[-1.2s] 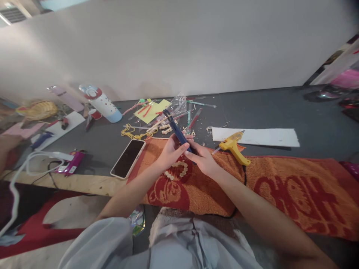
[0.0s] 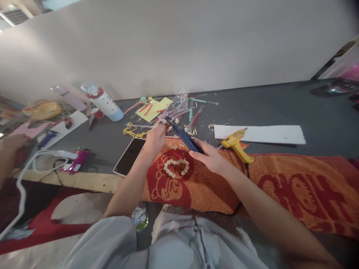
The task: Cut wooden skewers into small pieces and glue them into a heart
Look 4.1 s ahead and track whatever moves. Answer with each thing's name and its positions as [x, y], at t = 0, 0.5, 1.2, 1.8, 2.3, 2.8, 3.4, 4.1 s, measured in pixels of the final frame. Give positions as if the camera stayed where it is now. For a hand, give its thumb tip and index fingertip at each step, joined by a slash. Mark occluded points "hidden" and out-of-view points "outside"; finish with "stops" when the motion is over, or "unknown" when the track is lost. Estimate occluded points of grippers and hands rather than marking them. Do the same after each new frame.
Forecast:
left hand: [164, 131]/[167, 136] [167, 131]/[168, 139] [172, 129]/[170, 132] [191, 143]/[190, 137] [191, 143]/[188, 137] [192, 142]/[187, 137] [169, 127]/[169, 126] [170, 129]/[171, 132]

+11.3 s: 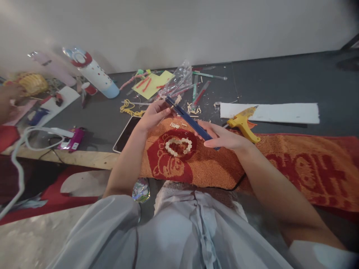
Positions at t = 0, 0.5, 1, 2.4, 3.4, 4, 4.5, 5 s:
blue-handled cutting pliers: hidden [189, 122] [190, 120] [190, 113] [186, 108] [185, 108] [191, 107] [188, 117]
short wooden skewer piece: [170, 107] [168, 108] [168, 107] [174, 99] [169, 96] [169, 97] [175, 96] [169, 105]
left hand: [170, 111]/[175, 108] [170, 111]/[174, 109] [175, 108]/[172, 116] [177, 106]/[173, 112] [194, 122]/[193, 111] [192, 118]/[192, 111] [182, 108]/[180, 107] [173, 106]/[175, 107]

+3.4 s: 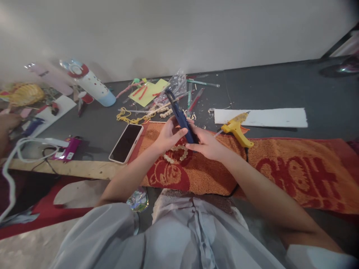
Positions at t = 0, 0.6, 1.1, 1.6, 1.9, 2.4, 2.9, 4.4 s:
blue-handled cutting pliers: [181, 117] [180, 116] [186, 115] [183, 125] [184, 128] [184, 128] [184, 128] [185, 124]
short wooden skewer piece: [164, 105] [164, 106] [170, 105] [164, 114] [164, 116] [163, 116] stops
left hand: [188, 130]/[188, 119] [187, 127]/[187, 119] [177, 117]/[176, 115] [168, 115]/[170, 115] [167, 118]/[169, 113] [167, 119]/[168, 114] [167, 119]/[167, 116] [171, 115]/[166, 123]
right hand: [184, 145]/[179, 125] [184, 141]/[182, 123] [186, 135]/[185, 125] [188, 144]/[183, 130] [190, 147]/[182, 128] [191, 147]/[183, 128] [191, 148]/[182, 128] [192, 146]/[188, 123]

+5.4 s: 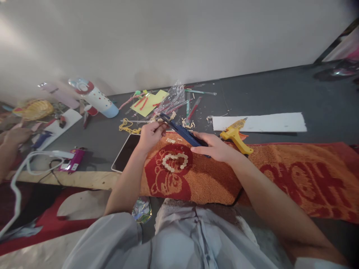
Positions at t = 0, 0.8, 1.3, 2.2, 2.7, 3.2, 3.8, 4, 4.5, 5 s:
blue-handled cutting pliers: [183, 132] [177, 126] [177, 126] [177, 131] [178, 130] [180, 133] [179, 133] [181, 134] [181, 134] [183, 135]
left hand: [167, 124]/[166, 133] [186, 135]/[187, 133] [185, 135]/[186, 134] [161, 128]/[165, 128] [159, 128]/[164, 127] [160, 128]/[164, 127] [160, 128]/[163, 126] [159, 128]/[163, 126] [159, 128]/[163, 129] [163, 124]/[164, 130]
right hand: [190, 148]/[183, 135] [183, 146]/[178, 135] [183, 145]/[178, 137] [182, 148]/[178, 141] [184, 147]/[178, 139] [185, 148]/[179, 137] [186, 148]/[180, 137] [186, 147]/[180, 137] [187, 147]/[181, 138] [190, 146]/[188, 146]

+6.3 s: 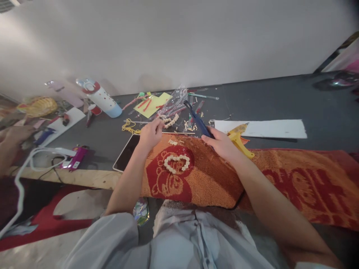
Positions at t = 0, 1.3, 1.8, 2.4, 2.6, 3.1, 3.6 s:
blue-handled cutting pliers: [199, 121] [253, 101] [253, 100] [240, 105] [235, 107] [223, 111] [217, 113]
short wooden skewer piece: [162, 120] [215, 115] [214, 113] [194, 112] [177, 114] [165, 136] [165, 137]
left hand: [161, 124]/[163, 128] [213, 120]/[211, 121] [213, 120]/[210, 120] [196, 113]/[191, 116] [181, 124]/[180, 123] [168, 141]/[168, 141] [167, 141]/[169, 139]
right hand: [201, 136]/[198, 132] [249, 104]/[241, 118] [250, 102]/[240, 117] [235, 109]/[234, 121] [231, 110]/[231, 123] [219, 118]/[221, 127] [214, 122]/[215, 131]

